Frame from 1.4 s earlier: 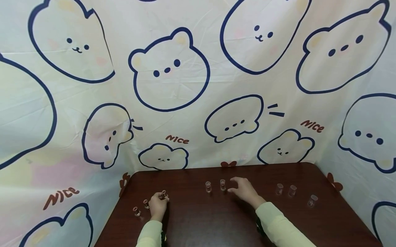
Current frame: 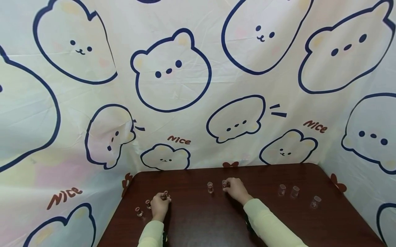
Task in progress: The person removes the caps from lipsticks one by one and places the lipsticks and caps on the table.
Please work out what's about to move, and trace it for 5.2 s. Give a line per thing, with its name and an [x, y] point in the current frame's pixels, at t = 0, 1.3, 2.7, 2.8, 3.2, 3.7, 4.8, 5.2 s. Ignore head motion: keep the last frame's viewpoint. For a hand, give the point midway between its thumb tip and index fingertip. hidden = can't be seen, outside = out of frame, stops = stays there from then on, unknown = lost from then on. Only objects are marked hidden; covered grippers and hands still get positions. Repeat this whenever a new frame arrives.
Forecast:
rose gold lipstick tube: [225, 187] [227, 184] [227, 181] [226, 181] stops
clear lipstick cap: [225, 183] [227, 180] [233, 177] stops
left hand: [165, 198] [164, 197] [163, 188] [163, 185] [172, 178] [192, 174] [217, 181] [217, 181]
right hand: [219, 187] [221, 184] [223, 180] [225, 179] [226, 178] [226, 177] [223, 178] [223, 179]

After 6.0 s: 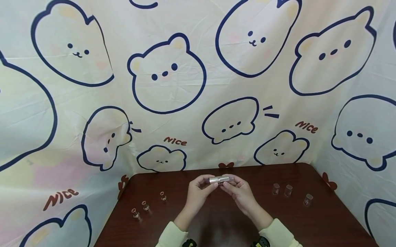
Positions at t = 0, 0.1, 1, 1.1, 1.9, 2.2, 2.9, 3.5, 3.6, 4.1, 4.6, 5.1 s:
rose gold lipstick tube: [218, 180] [218, 180] [219, 180] [216, 179] [207, 180] [205, 182] [197, 182] [192, 184] [191, 184] [186, 190] [178, 194] [168, 198]
clear lipstick cap: [227, 178] [227, 178] [228, 179] [231, 176] [245, 176] [250, 178] [262, 181] [272, 187] [274, 188] [281, 191] [285, 193] [284, 195]
left hand: [212, 180] [212, 180] [212, 181] [210, 180] [201, 181] [198, 184] [192, 182] [187, 185] [186, 186] [182, 193] [175, 199] [166, 203]
right hand: [219, 179] [219, 179] [220, 179] [222, 178] [237, 177] [242, 178] [255, 181] [267, 187] [269, 188] [276, 192] [278, 197] [279, 199]

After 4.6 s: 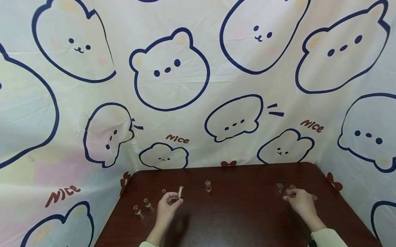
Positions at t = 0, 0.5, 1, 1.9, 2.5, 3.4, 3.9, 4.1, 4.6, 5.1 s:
rose gold lipstick tube: [180, 193] [169, 196] [162, 198] [158, 201] [159, 201] [161, 201] stops
left hand: [177, 198] [167, 201] [160, 201] [157, 203] [157, 203] [158, 204] [158, 206] stops
right hand: [282, 197] [283, 199] [283, 201] [283, 204] [284, 204] [287, 204] [279, 204] [270, 200] [245, 193] [223, 188]

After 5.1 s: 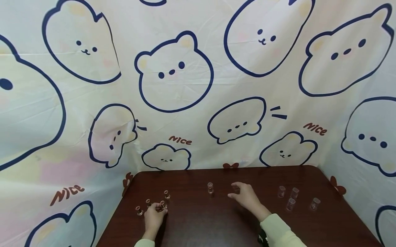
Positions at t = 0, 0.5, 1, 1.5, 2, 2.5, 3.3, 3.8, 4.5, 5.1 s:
rose gold lipstick tube: [210, 189] [210, 189] [210, 188] [210, 188] [210, 189] [214, 187] [223, 184] [227, 181] [230, 178] [232, 175]
clear lipstick cap: [210, 185] [210, 185] [210, 185] [210, 185] [210, 185] [215, 183] [226, 179] [233, 178] [240, 175] [241, 173]
left hand: [160, 209] [160, 209] [160, 209] [160, 209] [160, 209] [160, 209] [161, 206] [160, 199] [166, 189] [177, 183]
right hand: [226, 190] [211, 188] [206, 188] [205, 189] [205, 189] [208, 187] [219, 182] [225, 180] [233, 176] [235, 173]

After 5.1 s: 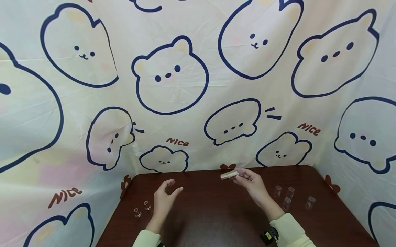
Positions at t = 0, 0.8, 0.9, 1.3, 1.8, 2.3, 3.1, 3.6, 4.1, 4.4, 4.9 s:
rose gold lipstick tube: [228, 176] [227, 172] [227, 172] [226, 172] [225, 172] [223, 172] [222, 173] [222, 174] [209, 171] [209, 172] [206, 175]
clear lipstick cap: [237, 173] [235, 171] [235, 171] [234, 171] [232, 170] [231, 171] [230, 172] [230, 172] [242, 166] [242, 166] [248, 169]
left hand: [175, 184] [189, 178] [191, 178] [198, 176] [206, 176] [211, 174] [217, 173] [217, 174] [205, 172] [203, 173] [201, 176]
right hand: [231, 173] [230, 170] [229, 170] [229, 170] [227, 170] [226, 170] [225, 172] [224, 173] [236, 166] [237, 165] [242, 169]

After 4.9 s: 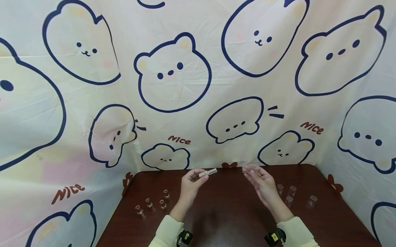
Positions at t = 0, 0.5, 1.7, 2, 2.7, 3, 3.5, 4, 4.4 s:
rose gold lipstick tube: [208, 173] [204, 174] [195, 181] [194, 181] [192, 184] [191, 185] [190, 188] stops
clear lipstick cap: [250, 168] [257, 172] [263, 186] [266, 189] [269, 193] [269, 195] [270, 197] [271, 200] [271, 200]
left hand: [203, 174] [199, 175] [191, 183] [190, 183] [188, 186] [188, 187] [188, 189] stops
right hand: [245, 168] [253, 172] [259, 185] [262, 187] [264, 195] [265, 197] [266, 199] [266, 202] [267, 202]

